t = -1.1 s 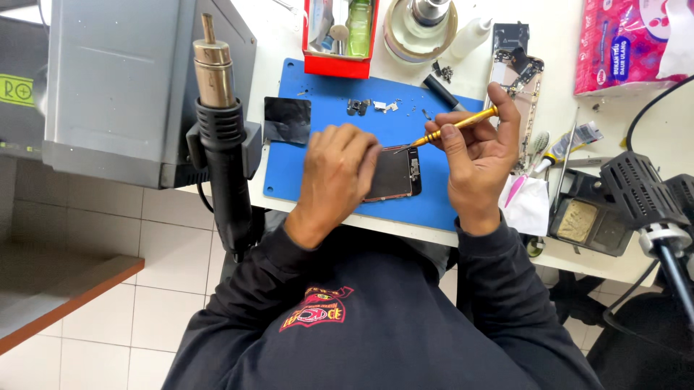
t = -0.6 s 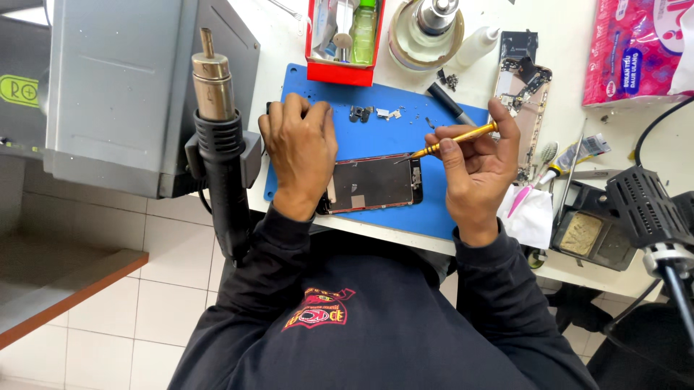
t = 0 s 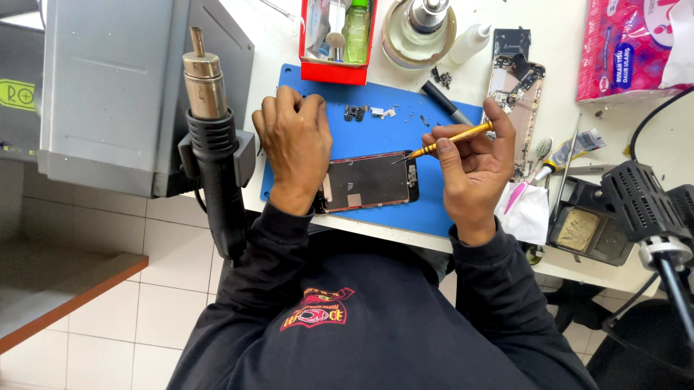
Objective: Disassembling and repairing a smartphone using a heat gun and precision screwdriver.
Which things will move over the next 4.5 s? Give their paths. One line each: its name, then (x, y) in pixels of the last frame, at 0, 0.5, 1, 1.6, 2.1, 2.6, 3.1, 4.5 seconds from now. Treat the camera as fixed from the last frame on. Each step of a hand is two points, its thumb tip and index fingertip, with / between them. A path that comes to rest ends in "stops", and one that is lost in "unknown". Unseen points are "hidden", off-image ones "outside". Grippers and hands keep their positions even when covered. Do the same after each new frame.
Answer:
gold precision screwdriver: (446, 142) (447, 137) (446, 138) (460, 155) (456, 159) (435, 163) (439, 164) (442, 163)
left hand: (317, 105)/(320, 107) (320, 118)/(322, 111) (327, 122)/(325, 111) (403, 189)/(398, 165) (399, 193)/(404, 173) (400, 193)/(405, 171) (412, 185)/(404, 167) (414, 180)/(407, 168)
right hand: (444, 139)/(493, 100) (441, 134)/(497, 99) (441, 136)/(496, 101) (457, 153)/(508, 126) (446, 158)/(487, 130) (425, 165)/(445, 149) (425, 164)/(440, 141) (438, 167)/(456, 136)

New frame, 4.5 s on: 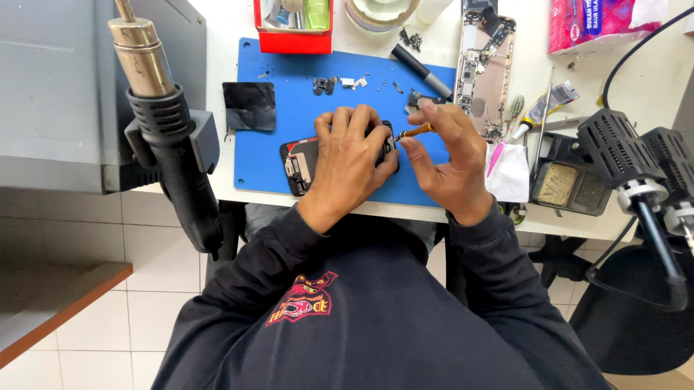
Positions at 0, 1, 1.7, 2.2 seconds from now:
gold precision screwdriver: (419, 130) (419, 111) (401, 81) (371, 77)
small silver metal bracket: (390, 144) hidden (296, 107) (301, 106)
left hand: (393, 153)/(385, 141) (378, 144)/(369, 131) (305, 115)/(290, 105) (298, 109)/(301, 99)
right hand: (416, 135)/(431, 99) (416, 113)/(451, 74) (401, 75)/(434, 38) (374, 69)/(402, 36)

